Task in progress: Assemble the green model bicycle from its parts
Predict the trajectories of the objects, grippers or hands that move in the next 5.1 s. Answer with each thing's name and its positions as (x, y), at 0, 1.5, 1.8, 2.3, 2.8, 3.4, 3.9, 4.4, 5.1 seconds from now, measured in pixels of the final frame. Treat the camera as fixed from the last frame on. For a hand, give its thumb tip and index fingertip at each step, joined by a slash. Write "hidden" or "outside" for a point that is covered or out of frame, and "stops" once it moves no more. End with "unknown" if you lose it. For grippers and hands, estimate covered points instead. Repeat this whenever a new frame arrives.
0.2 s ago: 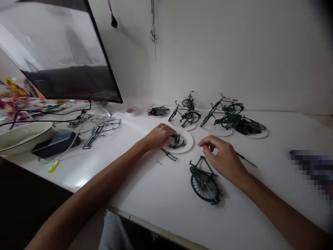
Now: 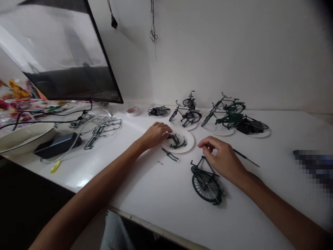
left hand: (168, 133)/(172, 133) (178, 133)/(178, 137) (187, 135)/(189, 135) (204, 138)/(198, 136) (204, 142)/(199, 140) (191, 168)/(194, 164) (191, 167)/(194, 167) stops
right hand: (205, 148)/(200, 149) (204, 148)/(198, 149) (208, 145)/(203, 144) (204, 142)/(201, 140) (205, 142)/(208, 142) (202, 166)/(202, 169) (200, 167)/(203, 174) (199, 168)/(197, 171) (242, 146)/(243, 145)

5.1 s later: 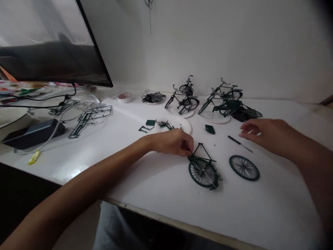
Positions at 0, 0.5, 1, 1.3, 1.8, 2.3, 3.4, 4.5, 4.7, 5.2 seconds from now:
small black screwdriver: (239, 143) (224, 132) (198, 145) (199, 145) (198, 146) (197, 148) (200, 151) stops
right hand: (239, 132)/(240, 131) (224, 130)/(222, 123) (199, 142)/(198, 137) (200, 141)/(200, 137) (199, 141)/(200, 137) (198, 143)/(196, 138) (202, 141)/(192, 136) (201, 142)/(193, 143) (197, 145)/(195, 145) (201, 143)/(193, 141)

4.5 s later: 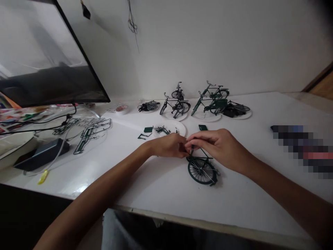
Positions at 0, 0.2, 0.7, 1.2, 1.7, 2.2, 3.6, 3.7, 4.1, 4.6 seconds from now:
green model bicycle frame with rear wheel: (201, 167) (202, 168) (201, 168) (201, 168) (201, 168) (201, 168) (201, 167) (200, 164) (200, 139) (195, 149)
small black screwdriver: (192, 149) (193, 150) (192, 151) (192, 151) (192, 151) (191, 152) (222, 126) (222, 130) (220, 130) (218, 131)
left hand: (187, 157)/(187, 155) (187, 157)/(187, 155) (187, 157)/(187, 156) (185, 157)/(185, 155) (185, 157)/(187, 155) (185, 157)/(188, 156) (189, 156)/(191, 156) (189, 153)/(190, 152) (187, 134)/(187, 134) (194, 142)/(190, 139)
right hand: (193, 142)/(186, 143) (190, 144)/(189, 145) (193, 142)/(187, 142) (191, 143)/(184, 144) (193, 141)/(184, 136) (191, 141)/(191, 148) (216, 129)/(217, 126) (217, 131)/(218, 126) (200, 128)/(198, 138) (192, 138)/(197, 146)

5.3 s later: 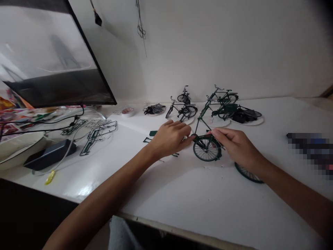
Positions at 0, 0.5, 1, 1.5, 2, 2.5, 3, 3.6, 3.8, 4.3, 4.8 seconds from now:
green model bicycle frame with rear wheel: (207, 142) (204, 141) (195, 144) (198, 145) (194, 153) (194, 148) (195, 153) stops
left hand: (195, 136)/(187, 138) (196, 139)/(186, 137) (160, 122)/(161, 124) (162, 123)/(165, 125) (162, 124)/(165, 125) (173, 134)/(174, 138) (173, 132)/(174, 137) (202, 137)/(205, 133) (203, 138)/(205, 131) (195, 133)/(200, 131) (164, 126)/(168, 127)
right hand: (212, 130)/(214, 141) (211, 130)/(209, 136) (207, 143)/(202, 142) (208, 141)/(203, 143) (206, 153)/(203, 156) (205, 142)/(201, 142) (202, 148)/(200, 145) (204, 139)/(203, 139) stops

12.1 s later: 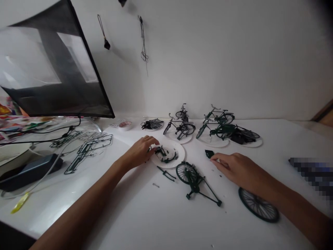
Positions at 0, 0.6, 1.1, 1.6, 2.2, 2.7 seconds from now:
small model bicycle pedal: hidden hidden hidden hidden (155, 152) (146, 147)
left hand: (156, 147)/(159, 145) (152, 143)/(156, 141) (153, 147)/(155, 148) (157, 152)/(159, 152) (158, 154)/(159, 153) (152, 148)/(154, 148)

